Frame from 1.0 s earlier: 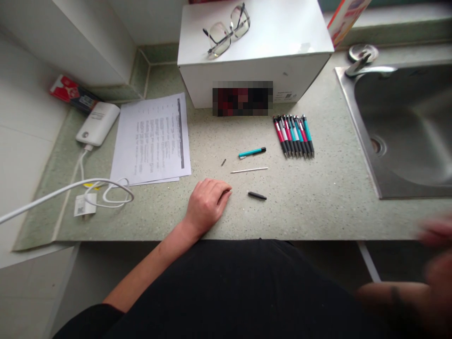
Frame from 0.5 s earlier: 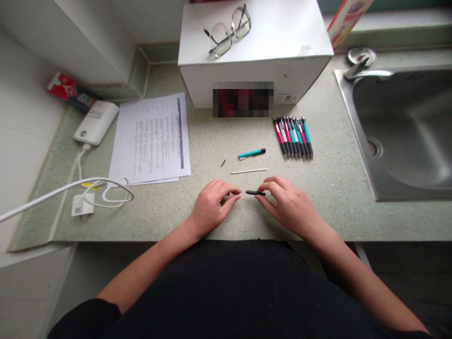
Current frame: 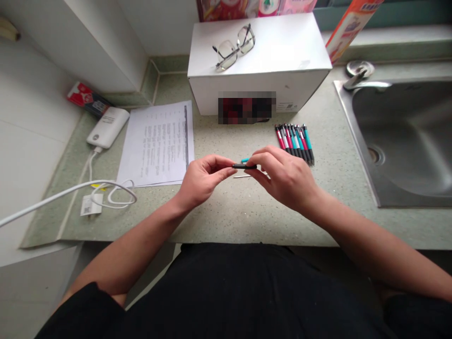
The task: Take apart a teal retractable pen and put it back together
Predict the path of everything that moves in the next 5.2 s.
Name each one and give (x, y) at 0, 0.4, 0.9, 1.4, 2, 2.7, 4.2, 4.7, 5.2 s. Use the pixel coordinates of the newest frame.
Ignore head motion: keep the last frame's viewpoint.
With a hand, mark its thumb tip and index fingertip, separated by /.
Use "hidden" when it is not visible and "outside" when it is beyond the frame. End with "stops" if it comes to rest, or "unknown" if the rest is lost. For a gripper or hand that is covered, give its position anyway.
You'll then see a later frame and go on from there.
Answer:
black pen grip section: (245, 167) (243, 166) (243, 171) (241, 175) (245, 175) (245, 174) (242, 183) stops
left hand: (237, 172)/(234, 167) (235, 169)/(233, 165) (236, 174)/(235, 171) (239, 179)/(238, 175) (238, 179)/(238, 175) (238, 178)/(238, 174) (231, 169)/(229, 171) stops
right hand: (248, 169)/(249, 167) (245, 169)/(245, 167) (243, 175)/(243, 170) (244, 177)/(243, 176) (242, 179)/(244, 172) (243, 178)/(244, 174) (251, 171)/(253, 173) stops

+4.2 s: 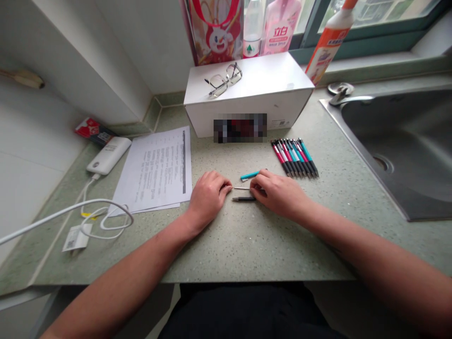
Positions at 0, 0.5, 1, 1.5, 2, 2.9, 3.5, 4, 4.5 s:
left hand: (231, 186)/(229, 189) (232, 188)/(229, 190) (233, 189)/(229, 192) (232, 190)/(230, 190) (236, 191)/(232, 194) (240, 186)/(241, 181) (243, 186)/(241, 187) (241, 182)/(239, 183) (238, 187)/(236, 186)
right hand: (253, 187)/(255, 190) (252, 187)/(254, 190) (251, 189)/(253, 191) (252, 189)/(254, 191) (247, 191)/(250, 192) (259, 176)/(259, 177) (260, 180)/(258, 180) (256, 183)/(255, 182) (258, 178)/(253, 172)

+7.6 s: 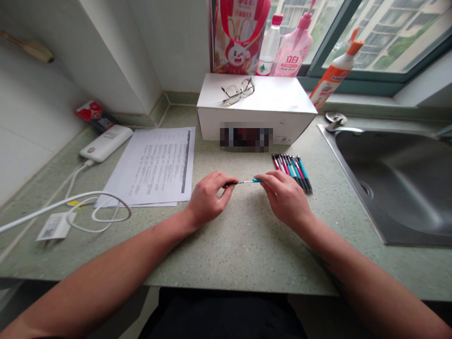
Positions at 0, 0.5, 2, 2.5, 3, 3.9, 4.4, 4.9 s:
teal pen barrel with black clicker: (258, 181) (248, 191) (248, 195) stops
black pen grip section: (230, 184) (235, 190) (236, 194) stops
left hand: (233, 185)/(238, 183) (242, 194)/(244, 190) (244, 197)/(243, 195) stops
right hand: (264, 183)/(254, 179) (253, 193)/(244, 188) (249, 197)/(248, 195) stops

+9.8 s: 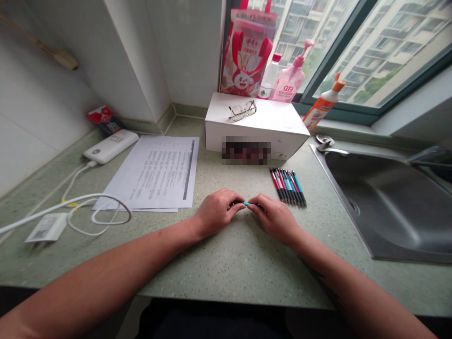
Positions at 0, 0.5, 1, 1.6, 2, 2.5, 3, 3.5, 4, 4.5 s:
teal pen barrel with black clicker: (248, 204) (251, 199) (257, 195) (257, 193) (257, 195) (251, 200) (249, 202) stops
right hand: (249, 207)/(249, 208) (251, 202)/(249, 201) (266, 188)/(268, 179) (263, 190)/(263, 174) (261, 195)/(265, 187) (252, 201)/(252, 203) (251, 203)/(249, 205) (249, 206)/(247, 205) stops

